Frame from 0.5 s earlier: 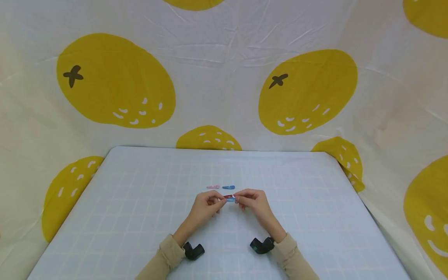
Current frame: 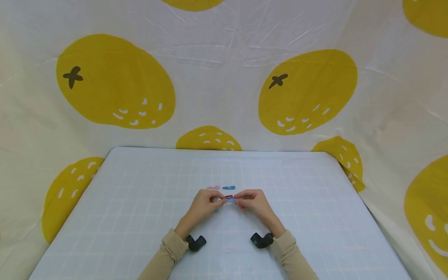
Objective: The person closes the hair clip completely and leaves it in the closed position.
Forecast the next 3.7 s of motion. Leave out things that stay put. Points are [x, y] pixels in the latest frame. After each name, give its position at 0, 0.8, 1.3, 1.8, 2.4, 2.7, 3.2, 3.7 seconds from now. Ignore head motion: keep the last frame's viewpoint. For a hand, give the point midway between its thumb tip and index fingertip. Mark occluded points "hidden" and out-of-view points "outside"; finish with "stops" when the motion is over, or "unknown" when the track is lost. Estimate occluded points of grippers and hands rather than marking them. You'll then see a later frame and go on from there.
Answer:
blue snap hair clip: [230, 200] [229, 208] stops
right hand: [234, 202] [232, 210] stops

